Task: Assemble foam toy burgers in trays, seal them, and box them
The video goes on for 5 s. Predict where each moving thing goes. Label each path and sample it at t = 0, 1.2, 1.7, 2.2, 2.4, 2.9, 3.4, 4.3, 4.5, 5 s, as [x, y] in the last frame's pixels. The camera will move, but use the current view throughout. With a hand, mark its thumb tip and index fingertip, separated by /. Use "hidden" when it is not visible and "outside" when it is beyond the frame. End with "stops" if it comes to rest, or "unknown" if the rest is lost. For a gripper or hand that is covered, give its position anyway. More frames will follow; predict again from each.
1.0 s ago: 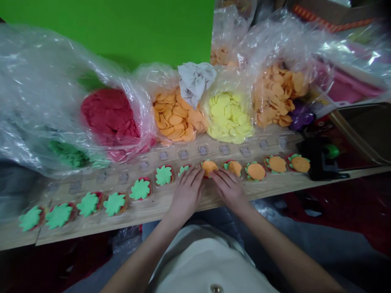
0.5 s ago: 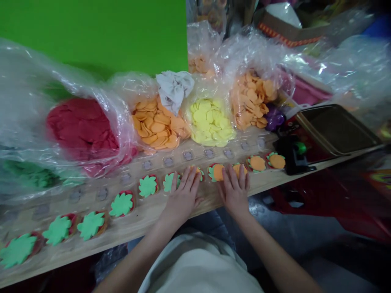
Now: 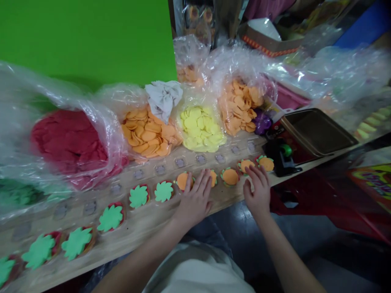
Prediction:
stack of orange foam bun slices: hidden hidden hidden hidden [205, 144] [168, 207] [166, 224] [165, 221] [164, 220] [162, 221]
left hand: [214, 203]/[215, 179] [196, 191]/[210, 177] [202, 184]/[210, 171] [208, 133]/[213, 124] [191, 137]/[210, 134] [175, 217]/[180, 196] [154, 210]/[177, 213] [159, 214]/[166, 203] [157, 209]/[164, 202] [158, 204]/[172, 206]

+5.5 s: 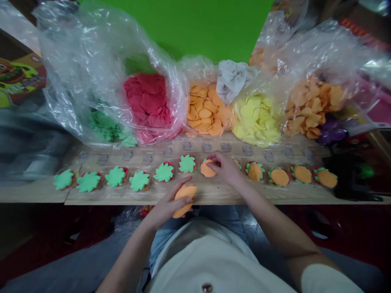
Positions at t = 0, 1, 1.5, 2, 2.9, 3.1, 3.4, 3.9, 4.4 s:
stack of orange foam bun slices: [183, 201] [182, 192] [187, 194] [185, 182] [187, 187] [168, 200] [163, 201] [184, 190] [161, 187]
orange foam bun slice: hidden hidden hidden hidden hidden [204, 165] [184, 165] stops
left hand: [190, 199]/[191, 180] [180, 179]/[192, 179] [186, 181]/[197, 181] [183, 179]/[188, 174] [192, 200]/[191, 178] [173, 207]/[179, 184] [167, 208]/[174, 189] [184, 200]/[185, 171] [152, 185]/[163, 177]
right hand: [210, 164]/[208, 159] [191, 181]/[186, 175] [199, 181]/[197, 177] [189, 201]/[181, 184] [199, 185]/[193, 181] [202, 159]/[197, 158] [186, 176]/[177, 170] [194, 170]/[186, 161] [172, 186]/[170, 170]

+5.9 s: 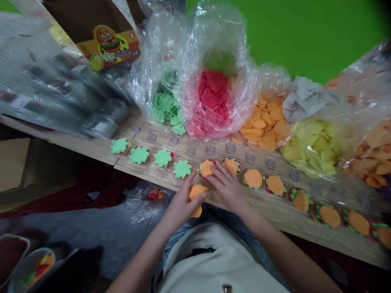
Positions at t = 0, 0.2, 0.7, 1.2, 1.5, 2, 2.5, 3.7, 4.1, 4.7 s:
stack of orange foam bun slices: [197, 199] [201, 201] [183, 183] [144, 177] [156, 189] [169, 189] [159, 185] [148, 182] [136, 180] hidden
orange foam bun slice: hidden hidden hidden [191, 171] [181, 170] [176, 172] stops
left hand: [204, 194]/[197, 172] [209, 197]/[204, 173] [181, 180]/[177, 170] [142, 175]/[143, 170] [158, 185]/[159, 175] [173, 193]/[174, 166] [158, 185]/[163, 175] [151, 184]/[151, 161] [137, 178]/[142, 168] [120, 173]/[127, 170]
right hand: [217, 185]/[207, 177] [223, 187]/[214, 174] [191, 192]/[189, 181] [193, 171]/[192, 170] [183, 168]/[182, 165] [193, 182]/[185, 171] [192, 173]/[183, 162] [172, 171]/[163, 164] [171, 171]/[163, 166] [131, 152]/[135, 151]

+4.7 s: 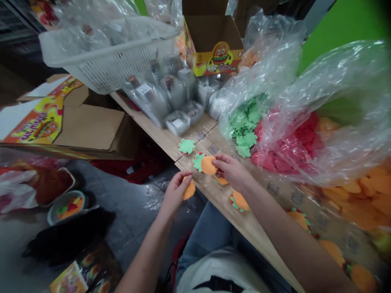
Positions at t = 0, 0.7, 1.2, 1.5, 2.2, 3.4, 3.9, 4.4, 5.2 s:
orange foam bun slice: [209, 165] [199, 164] [198, 165] [197, 166] [197, 166] [197, 166] [197, 166] [197, 166] hidden
orange foam bun slice: [189, 190] [186, 186] [184, 182] [183, 180] [185, 147] [189, 146] stops
left hand: [193, 178]/[194, 175] [191, 179]/[193, 160] [193, 182]/[197, 166] [181, 177]/[181, 166] [182, 147]/[180, 146] [186, 154]/[188, 141] [188, 149]/[185, 137] [170, 150]/[168, 140] [227, 160]/[243, 157]
right hand: [211, 163]/[211, 162] [202, 162]/[198, 157] [212, 173]/[203, 163] [204, 172]/[200, 163] [189, 145]/[189, 145] [197, 159]/[189, 150] [209, 161]/[198, 148] [268, 202]/[258, 188] [374, 260]/[320, 219]

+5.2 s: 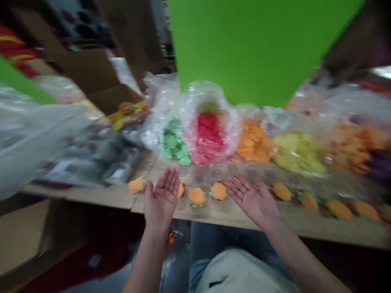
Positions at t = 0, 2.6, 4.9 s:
white cloth: [277, 120] outside [328, 155]
left hand: [156, 180]/[171, 170] outside [354, 119]/[340, 120]
right hand: [254, 180]/[233, 177] outside [368, 229]/[362, 215]

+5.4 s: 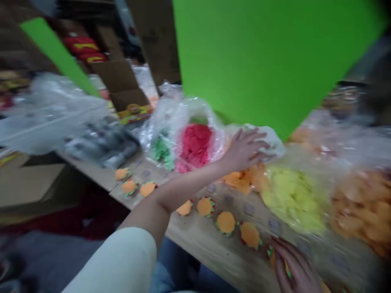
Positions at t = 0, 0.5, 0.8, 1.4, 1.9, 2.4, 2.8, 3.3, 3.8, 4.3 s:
orange foam bun slice: [122, 173] [122, 173] [122, 173] [105, 176] [106, 207] [165, 235] [183, 231] [188, 234] [177, 235] [175, 288]
clear clamshell tray with foam burger: [122, 174] [122, 174] [121, 178] [107, 177] [110, 209] [167, 235] [183, 232] [189, 236] [178, 235] [176, 285]
left hand: [262, 157]/[266, 151] [98, 188]/[102, 188] [111, 176]/[114, 177] [104, 178]/[105, 178] [100, 209]/[114, 195] [150, 231]/[160, 213] [168, 233]/[175, 218] [168, 243]/[174, 223] [167, 243]/[168, 223] outside/[178, 268]
right hand: [272, 260]/[267, 244] [154, 187]/[150, 180] [131, 161]/[133, 159] [107, 179]/[107, 177] [111, 224]/[96, 217] [177, 222]/[179, 234] [194, 245]/[190, 250] [201, 244]/[197, 247] [190, 240]/[190, 246] [189, 291]/outside

